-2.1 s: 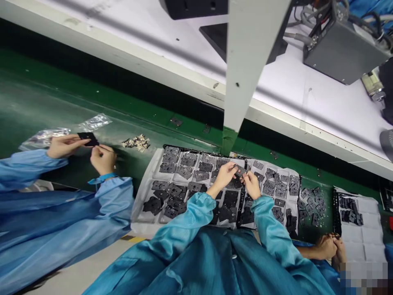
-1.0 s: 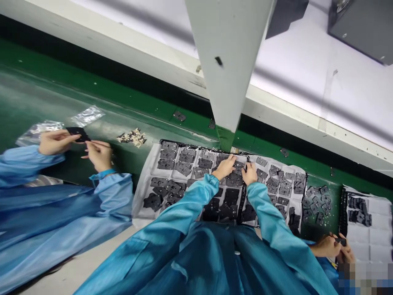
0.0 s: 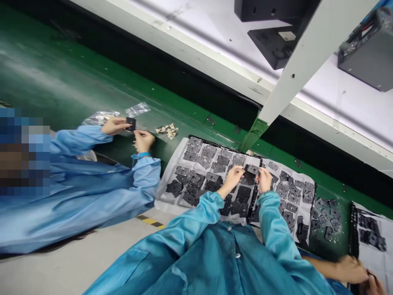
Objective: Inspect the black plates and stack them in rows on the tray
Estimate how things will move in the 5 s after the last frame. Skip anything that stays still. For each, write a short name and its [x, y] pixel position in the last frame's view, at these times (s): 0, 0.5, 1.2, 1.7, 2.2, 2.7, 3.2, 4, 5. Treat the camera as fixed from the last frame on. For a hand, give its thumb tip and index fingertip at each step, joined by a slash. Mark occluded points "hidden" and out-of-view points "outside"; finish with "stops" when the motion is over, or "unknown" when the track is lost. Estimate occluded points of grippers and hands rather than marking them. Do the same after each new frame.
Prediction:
black plate: hidden hidden [235, 171] [234, 173] [237, 176] [245, 173] [243, 172] [235, 168] [235, 177]
left hand: [242, 172]/[243, 169] [216, 185]/[220, 184] [230, 169]/[229, 173] [229, 171]/[231, 169] [201, 183]/[206, 182] [215, 179]/[217, 176] unknown
right hand: [260, 167]/[257, 168] [245, 174]/[245, 170] [244, 170]/[243, 168] [240, 170]/[238, 170] [237, 180]/[236, 173] [245, 177]/[247, 170] [244, 172]/[243, 170] [240, 165]/[239, 166] [239, 175]/[239, 174]

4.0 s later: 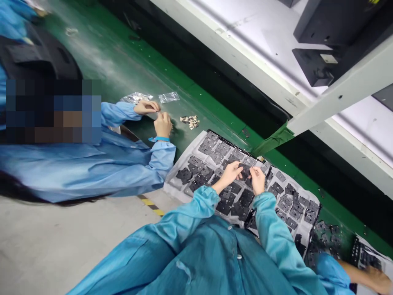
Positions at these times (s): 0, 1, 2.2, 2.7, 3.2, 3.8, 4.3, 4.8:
black plate: [245, 171] [242, 179] [233, 176] [241, 181] [247, 168] hidden hidden hidden
black plate: hidden hidden hidden hidden hidden [241, 169] [229, 171] [238, 179]
left hand: [242, 167]/[242, 168] [239, 173]/[244, 168] [229, 173]/[232, 170] [235, 175]/[240, 174] [244, 170]/[247, 167] [242, 173]/[242, 169] [226, 168]/[230, 165] [235, 173]/[240, 176]
right hand: [250, 169]/[249, 170] [247, 179]/[246, 178] [237, 178]/[238, 173] [250, 180]/[247, 178] [247, 178]/[246, 176] [247, 165]/[245, 163] [235, 169]/[234, 166] [244, 179]/[242, 176]

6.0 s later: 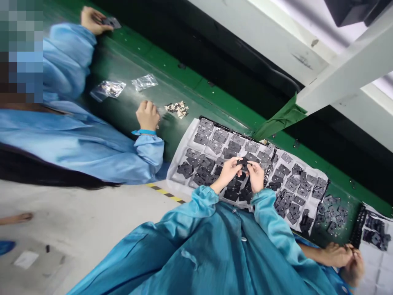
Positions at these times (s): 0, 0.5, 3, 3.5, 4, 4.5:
black plate: [244, 165] [244, 167] [250, 157] hidden hidden hidden
left hand: [243, 165]/[243, 159] [241, 165]/[242, 163] [222, 179]/[227, 177] [223, 178]/[230, 172] [233, 170]/[235, 159] [251, 165]/[253, 159]
right hand: [249, 164]/[249, 162] [249, 167]/[248, 163] [252, 154]/[255, 152] unknown

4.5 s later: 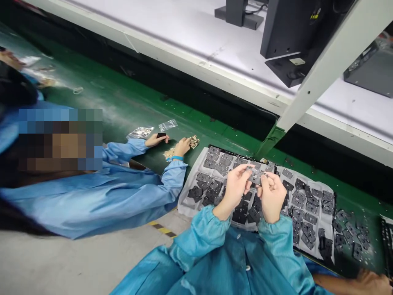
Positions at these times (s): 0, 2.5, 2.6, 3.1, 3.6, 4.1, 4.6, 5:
black plate: [257, 176] hidden hidden [271, 170] [262, 175] [256, 177] hidden hidden
left hand: [253, 170]/[254, 167] [267, 197]/[264, 196] [263, 200]/[263, 200] [239, 207]/[239, 203] [234, 210]/[235, 204] [230, 210]/[232, 206] [211, 206]/[213, 204] [199, 196]/[204, 195]

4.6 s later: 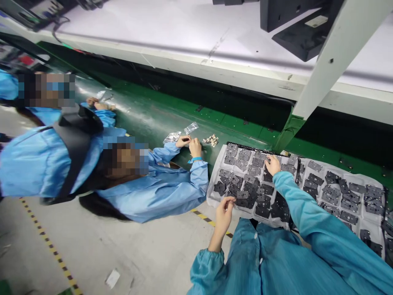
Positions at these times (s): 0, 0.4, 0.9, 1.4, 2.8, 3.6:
left hand: [232, 201]/[234, 200] [221, 192]/[225, 192] [212, 191]/[217, 190] [220, 209]/[224, 208] [231, 215]/[233, 213] [234, 210]/[237, 210]
right hand: [266, 162]/[265, 158] [264, 161]/[265, 158] [262, 161]/[263, 158] [260, 158]/[262, 154] stops

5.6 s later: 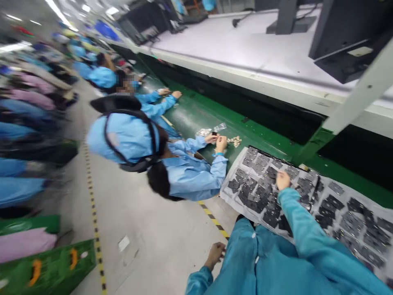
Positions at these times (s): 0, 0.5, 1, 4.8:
left hand: [233, 234]/[229, 247] [233, 230]/[234, 239] [239, 204]/[241, 201] unknown

